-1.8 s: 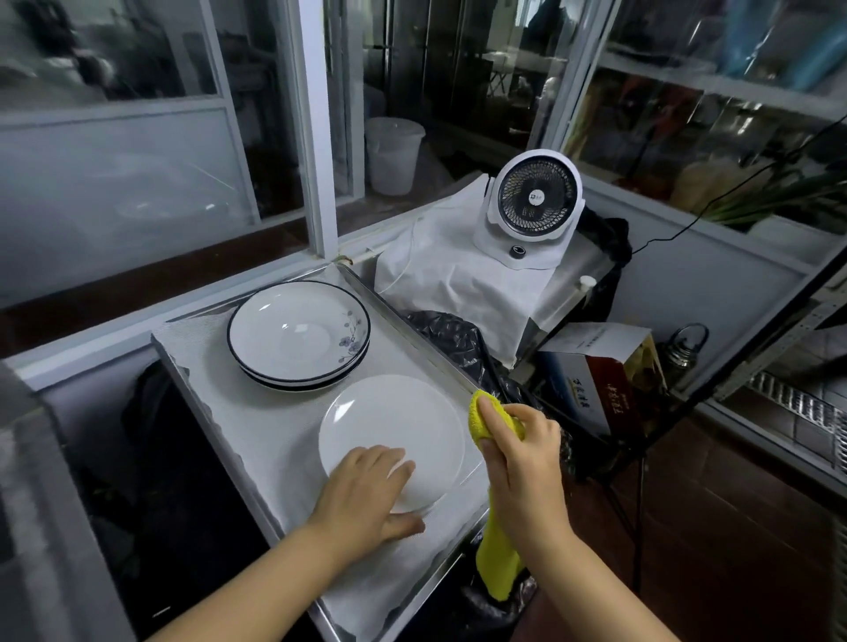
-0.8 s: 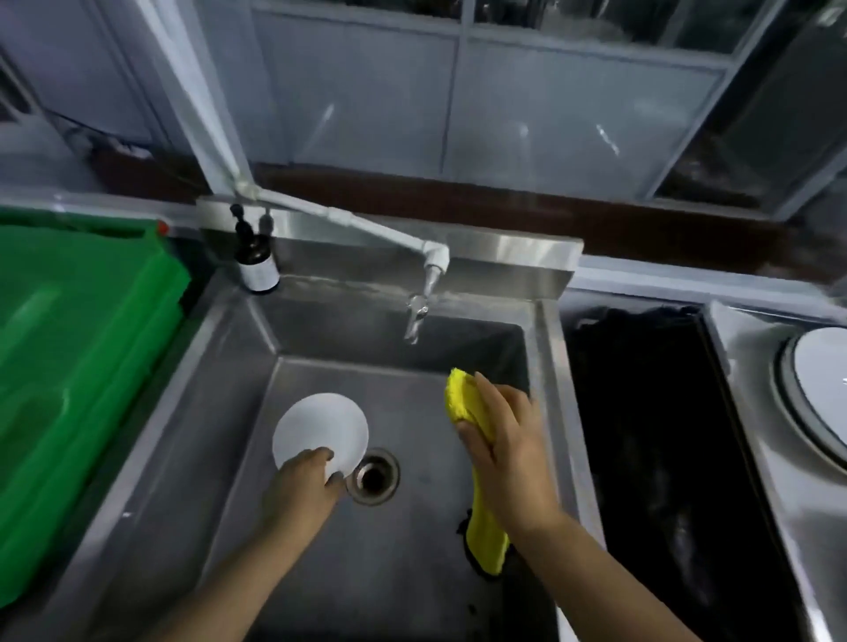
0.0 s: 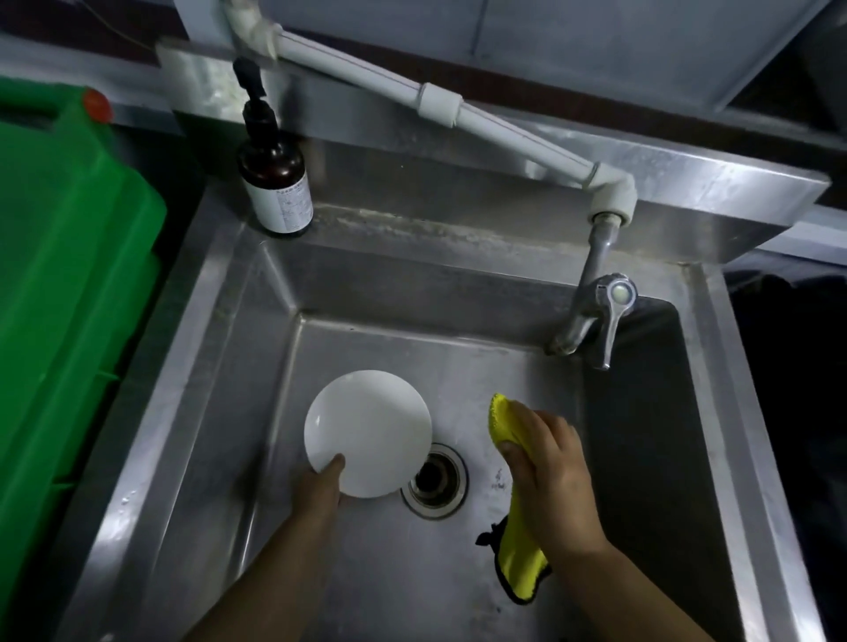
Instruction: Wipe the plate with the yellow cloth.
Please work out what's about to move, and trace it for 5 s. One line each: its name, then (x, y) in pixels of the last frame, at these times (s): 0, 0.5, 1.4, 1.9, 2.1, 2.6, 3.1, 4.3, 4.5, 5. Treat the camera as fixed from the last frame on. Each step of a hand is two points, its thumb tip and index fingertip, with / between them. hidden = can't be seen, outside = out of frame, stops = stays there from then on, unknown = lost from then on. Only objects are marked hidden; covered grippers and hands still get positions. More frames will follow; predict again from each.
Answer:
yellow cloth with black trim: (515, 510) (579, 531) hidden hidden hidden hidden hidden hidden hidden hidden
round white plate: (368, 433) (364, 398) hidden hidden hidden hidden hidden hidden hidden hidden
left hand: (345, 464)/(337, 475) (326, 398)/(325, 405) unknown
right hand: (504, 443)/(508, 407) (541, 466)/(559, 404) unknown

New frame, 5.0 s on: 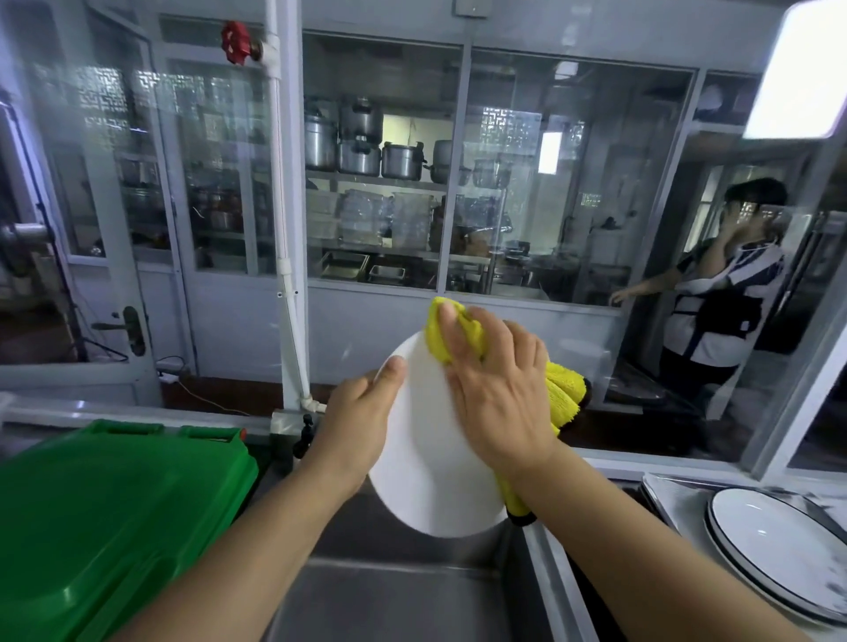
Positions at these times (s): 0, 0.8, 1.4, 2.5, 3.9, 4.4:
yellow cloth with black trim: (529, 387) (494, 471) (555, 409) (512, 496) (459, 438) (459, 415)
round white plate: (445, 430) (443, 368) (452, 407) (426, 394) (412, 380) (425, 392)
left hand: (395, 351)/(420, 385) (358, 322)/(395, 343) (368, 343)/(394, 369) (343, 338)/(366, 357) (367, 334)/(381, 337) (384, 345)/(397, 354)
right hand: (450, 357)/(452, 303) (392, 454)/(386, 387) (517, 379)/(507, 330) (484, 375)/(482, 351) (441, 425)/(425, 390) (421, 412)/(412, 377)

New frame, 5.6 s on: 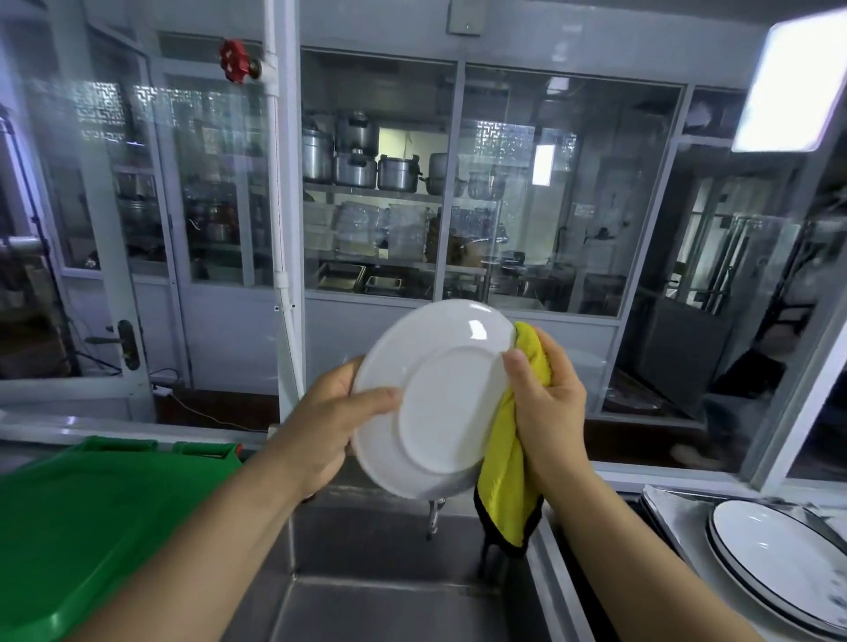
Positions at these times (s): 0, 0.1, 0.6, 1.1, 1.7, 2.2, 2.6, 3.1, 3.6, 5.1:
yellow cloth with black trim: (508, 450) (507, 456) (494, 445) (503, 444) (506, 445) (458, 479) (435, 462) (481, 444) (402, 471) outside
round white plate: (438, 398) (431, 409) (435, 435) (431, 398) (424, 420) (416, 367) (414, 372) (402, 399) (374, 413) outside
left hand: (417, 399)/(414, 367) (418, 384)/(415, 366) (448, 399)/(438, 402) (406, 395)/(410, 363) (403, 375)/(410, 363) (362, 347)/(369, 344) (356, 355)/(390, 367) (347, 367)/(360, 361) (319, 374)/(335, 370) outside
right hand: (509, 348)/(514, 329) (497, 356)/(505, 329) (466, 333)/(451, 308) (495, 348)/(505, 326) (484, 333)/(469, 297) (438, 431)/(442, 373) (391, 450)/(374, 421) (458, 374)/(439, 334) (379, 447)/(360, 415) outside

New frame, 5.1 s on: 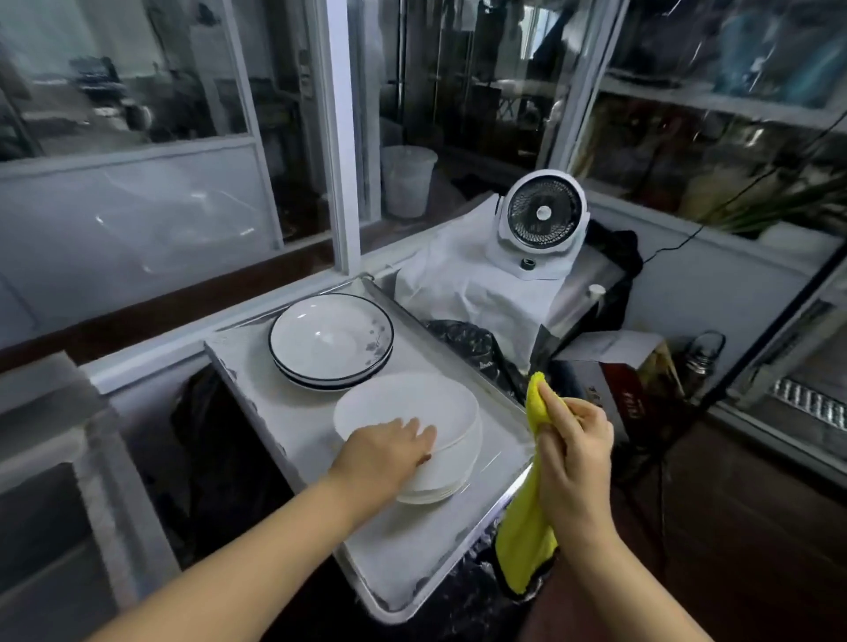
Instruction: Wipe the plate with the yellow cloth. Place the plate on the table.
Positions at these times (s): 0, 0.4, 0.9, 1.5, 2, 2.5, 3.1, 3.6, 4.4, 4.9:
yellow cloth with black trim: (528, 503) (525, 496) (481, 459) (428, 445) (346, 503) (64, 636) outside outside outside outside
round white plate: (405, 413) (415, 424) stops
left hand: (410, 463)/(427, 438) (413, 456)/(439, 444) (442, 486)/(432, 452) (373, 485)/(349, 447) (296, 487)/(286, 468) outside outside outside outside outside
right hand: (550, 425)/(539, 376) (539, 426)/(533, 381) (468, 387)/(456, 366) (392, 426)/(381, 397) (309, 484)/(311, 413) outside outside outside outside outside

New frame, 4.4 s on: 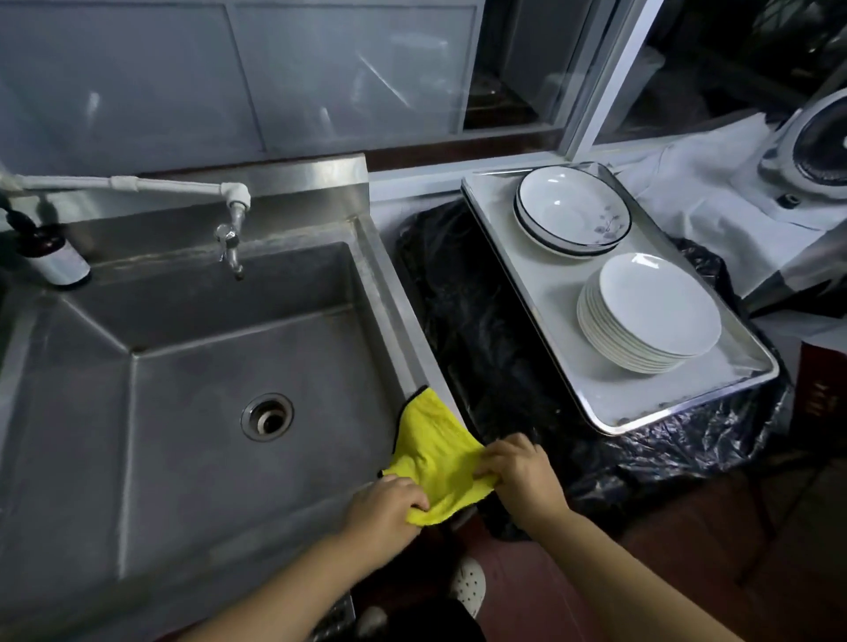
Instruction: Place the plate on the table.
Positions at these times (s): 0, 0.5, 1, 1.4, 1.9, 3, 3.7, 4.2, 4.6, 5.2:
yellow cloth with black trim: (437, 459) (424, 425) stops
round white plate: (659, 304) (659, 304) (659, 304) (656, 309) (660, 312) outside hidden hidden hidden hidden
stack of white plates: (643, 322) (643, 322) (643, 322) (649, 319) (653, 322) outside hidden hidden hidden hidden
left hand: (425, 529)/(430, 515) (490, 429)/(499, 432) (631, 309)/(616, 308) (635, 292)/(601, 300) (650, 283)/(608, 298) outside unknown
right hand: (492, 482)/(472, 484) (574, 440)/(541, 416) (735, 325)/(733, 306) (697, 302)/(709, 310) (688, 300)/(689, 303) outside unknown

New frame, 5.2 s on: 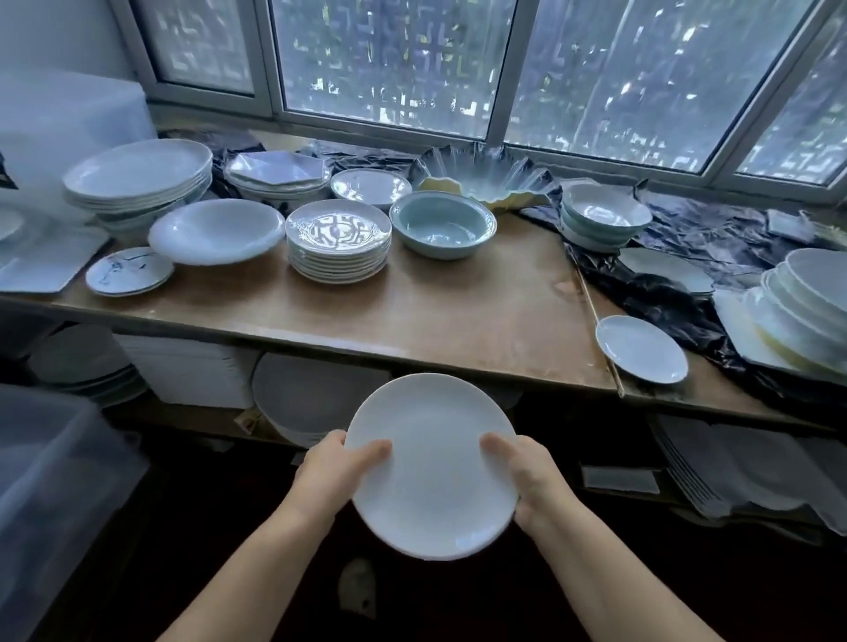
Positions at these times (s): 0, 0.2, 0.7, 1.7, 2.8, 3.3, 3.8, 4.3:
round white plate: (431, 465) (431, 376) (442, 315) (443, 294) hidden hidden hidden hidden
stack of white plates: (431, 470) (430, 380) (442, 317) (444, 296) hidden hidden hidden hidden
left hand: (392, 443)/(375, 444) (397, 351)/(384, 366) (413, 302)/(406, 312) (407, 279)/(393, 284) unknown
right hand: (472, 443)/(469, 449) (464, 364)/(457, 369) (466, 304)/(468, 312) (463, 280)/(473, 272) unknown

